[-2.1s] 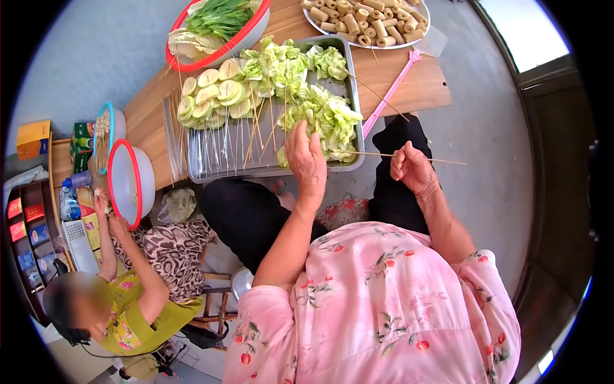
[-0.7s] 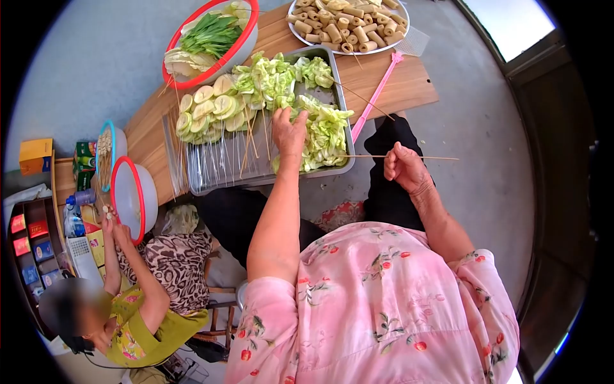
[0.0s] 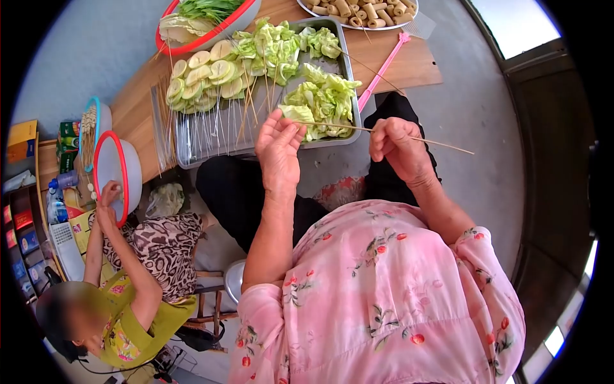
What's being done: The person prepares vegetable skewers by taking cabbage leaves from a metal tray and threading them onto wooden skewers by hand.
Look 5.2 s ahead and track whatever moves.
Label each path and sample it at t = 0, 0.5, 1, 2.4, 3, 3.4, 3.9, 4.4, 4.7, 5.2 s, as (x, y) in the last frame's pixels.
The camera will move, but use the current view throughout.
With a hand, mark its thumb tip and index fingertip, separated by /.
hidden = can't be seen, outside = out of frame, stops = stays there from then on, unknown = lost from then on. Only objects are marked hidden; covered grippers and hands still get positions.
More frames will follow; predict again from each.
wooden skewer: (386, 132) (391, 135) (391, 143) (376, 140) (380, 140) (379, 135) (370, 129) (372, 123) (379, 130) (380, 150)
ruffled cabbage leaf: (299, 115) (298, 124) (300, 125) (277, 126) (279, 127) (282, 122) (288, 125) (290, 123) (299, 127) (303, 127)
left hand: (291, 125)/(283, 112) (290, 128)/(281, 111) (294, 123)/(286, 122) (275, 127)/(270, 127) (281, 128)/(274, 129) (288, 125)/(280, 124) (290, 129)/(282, 122) (285, 127)/(286, 125) (288, 125)/(293, 126) (292, 125)/(298, 122)
right hand: (395, 122)/(380, 140) (378, 122)/(371, 136) (374, 130)/(366, 142) (355, 126)/(349, 141) (361, 125)/(355, 141) (365, 119)/(357, 135) (359, 114)/(352, 130) (379, 106)/(368, 123) (367, 118)/(360, 136) (353, 144)/(354, 158)

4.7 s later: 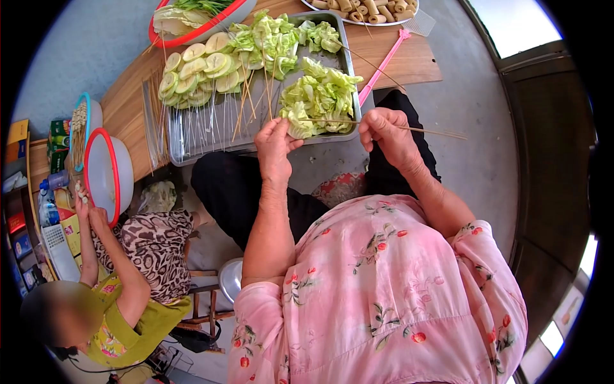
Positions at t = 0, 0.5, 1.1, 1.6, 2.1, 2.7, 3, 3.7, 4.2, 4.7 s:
wooden skewer: (382, 125) (383, 145) (407, 124) (388, 135) (390, 120) (369, 101) (358, 126) (354, 156) (355, 139) (340, 142)
ruffled cabbage leaf: (296, 122) (300, 121) (304, 116) (308, 122) (317, 119) (307, 108) (304, 120) (294, 124) (261, 118) (258, 119)
left hand: (286, 120)/(290, 120) (290, 120)/(296, 116) (289, 119)/(294, 107) (282, 119)/(297, 102) (287, 116)/(302, 105) (288, 110)/(298, 108) (285, 116)/(299, 113) (279, 117)/(282, 110) (251, 116)/(251, 113) (245, 118)/(249, 116)
right hand: (370, 112)/(362, 131) (356, 139)/(356, 153) (400, 109)/(387, 128) (358, 118)/(354, 104) (345, 109)/(349, 107) (327, 86)/(334, 80) (314, 98)/(316, 91) (317, 151)/(317, 136) (334, 134)/(327, 140) (310, 135)/(314, 141)

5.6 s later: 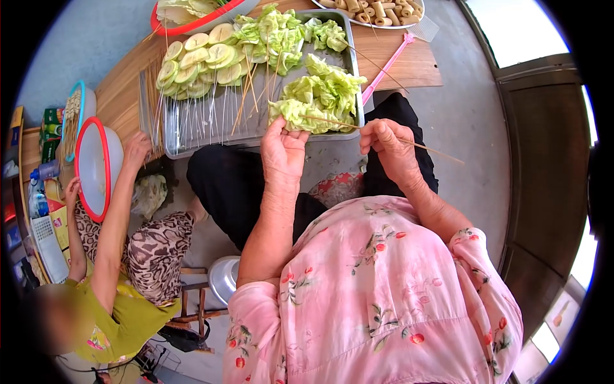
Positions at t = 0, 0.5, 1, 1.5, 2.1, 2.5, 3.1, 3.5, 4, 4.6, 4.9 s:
wooden skewer: (382, 134) (370, 127) (367, 130) (375, 136) (369, 137) (394, 125) (431, 74) (419, 72) (425, 72) (435, 75) (434, 75)
ruffled cabbage leaf: (297, 115) (303, 117) (312, 124) (329, 130) (336, 133) (349, 113) (372, 48) (371, 49) (381, 50) (395, 48) (392, 49)
broad pale cabbage leaf: hidden hidden hidden hidden hidden (296, 115) (315, 98) (315, 97) (318, 78) (317, 96) (319, 102)
left hand: (281, 115)/(288, 107) (291, 120)/(300, 108) (295, 123)/(308, 114) (314, 125)/(326, 117) (322, 129)/(332, 122) (305, 125)/(307, 122) (310, 102)/(308, 104) (295, 105)/(297, 98) (296, 81)/(299, 72) (309, 90)/(304, 80) (312, 104)/(306, 92)
right hand: (379, 124)/(365, 134) (393, 114)/(377, 128) (392, 115)/(379, 131) (394, 121)/(382, 135) (384, 122)/(371, 135) (415, 116)/(401, 127) (447, 64)/(431, 72) (435, 63)/(420, 71) (441, 65)/(427, 71) (450, 68)/(437, 72) (448, 67)/(435, 71)

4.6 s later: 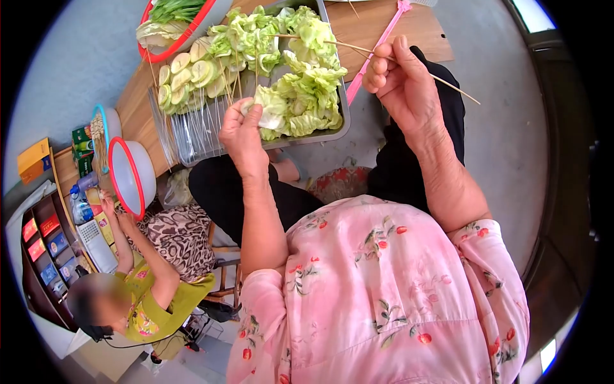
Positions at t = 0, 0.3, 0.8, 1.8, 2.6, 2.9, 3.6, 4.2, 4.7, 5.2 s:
wooden skewer: (382, 56) (381, 56) (378, 57) (357, 73) (370, 81) (376, 83) (371, 85) (357, 81) (355, 80) (353, 86)
ruffled cabbage leaf: (312, 40) (311, 42) (307, 46) (291, 86) (292, 82) (298, 85) (299, 89) (294, 90) (297, 89) (292, 91)
broad pale cabbage leaf: (267, 108) (278, 110) (285, 118) (259, 95) (253, 97) (258, 98) (270, 96) stops
left hand: (254, 105)/(249, 96) (270, 113)/(262, 103) (309, 132)/(306, 120) (250, 107)/(246, 100) (242, 107)/(241, 99) (243, 107)/(243, 98) (257, 105)/(257, 97) (254, 102)/(257, 94) (257, 101)/(264, 88) (250, 105)/(260, 89)
right hand: (406, 40)/(381, 52) (403, 40)/(378, 51) (396, 40)/(371, 52) (358, 49)/(343, 74) (346, 65)/(338, 85) (353, 66)/(344, 87) (348, 72)/(342, 92) (370, 57)/(352, 81) (372, 56)/(356, 80) (365, 66)/(343, 82)

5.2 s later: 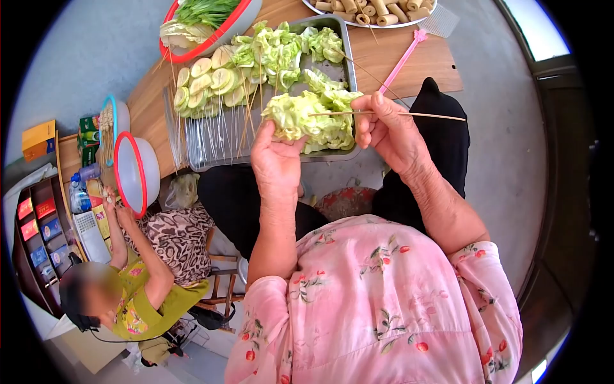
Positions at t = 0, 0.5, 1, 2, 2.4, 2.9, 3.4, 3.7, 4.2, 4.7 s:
wooden skewer: (365, 113) (351, 121) (303, 144) (281, 67) (287, 71) (279, 99) stops
ruffled cabbage leaf: (309, 112) (291, 92) (284, 86) (289, 45) (291, 49) (290, 56) stops
broad pale cabbage leaf: (287, 115) (271, 85) (273, 70) (292, 35) (297, 37) stops
wooden skewer: hidden hidden hidden hidden hidden hidden hidden hidden (183, 137) (177, 155)
left hand: (267, 121)/(277, 107) (252, 117)/(261, 108) (294, 118)/(297, 110) (283, 68)/(282, 55) (290, 83)/(283, 70) (265, 144)/(257, 135) (180, 182)/(183, 180) (192, 178)/(195, 178) (194, 162)/(198, 164) (189, 187)/(191, 187)
right hand: (378, 97)/(357, 109) (358, 138)/(350, 128) (318, 178)/(296, 152) (328, 157)/(323, 146) (338, 146)/(332, 134) (334, 140)/(331, 130) (318, 150)/(316, 145) (311, 149)/(309, 144) stops

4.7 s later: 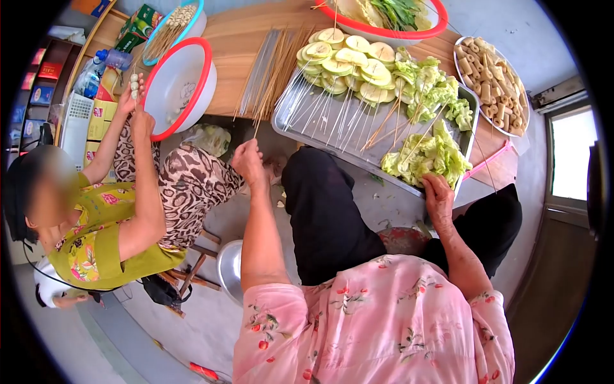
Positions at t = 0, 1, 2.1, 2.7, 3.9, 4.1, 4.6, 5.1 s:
wooden skewer: (265, 98) (334, 107) (497, 212) (486, 208) (459, 190) (457, 187) (468, 191) (474, 191)
small cabbage piece with white stem: hidden hidden (395, 159) (397, 166) (382, 162) (379, 162) (384, 163) (392, 167)
left hand: (253, 140)/(254, 141) (305, 164)/(306, 166) (399, 165)/(396, 153) (399, 155)/(395, 153) (379, 152)/(379, 152) (377, 151)/(378, 153) (378, 152)/(378, 153) (388, 157)/(388, 158)
right hand: (426, 181)/(426, 177) (449, 185)/(460, 168) (494, 186)/(479, 184) (481, 186)/(461, 195) (455, 172)/(442, 186) (464, 173)/(452, 184) (476, 176)/(463, 190) (486, 179)/(475, 192)

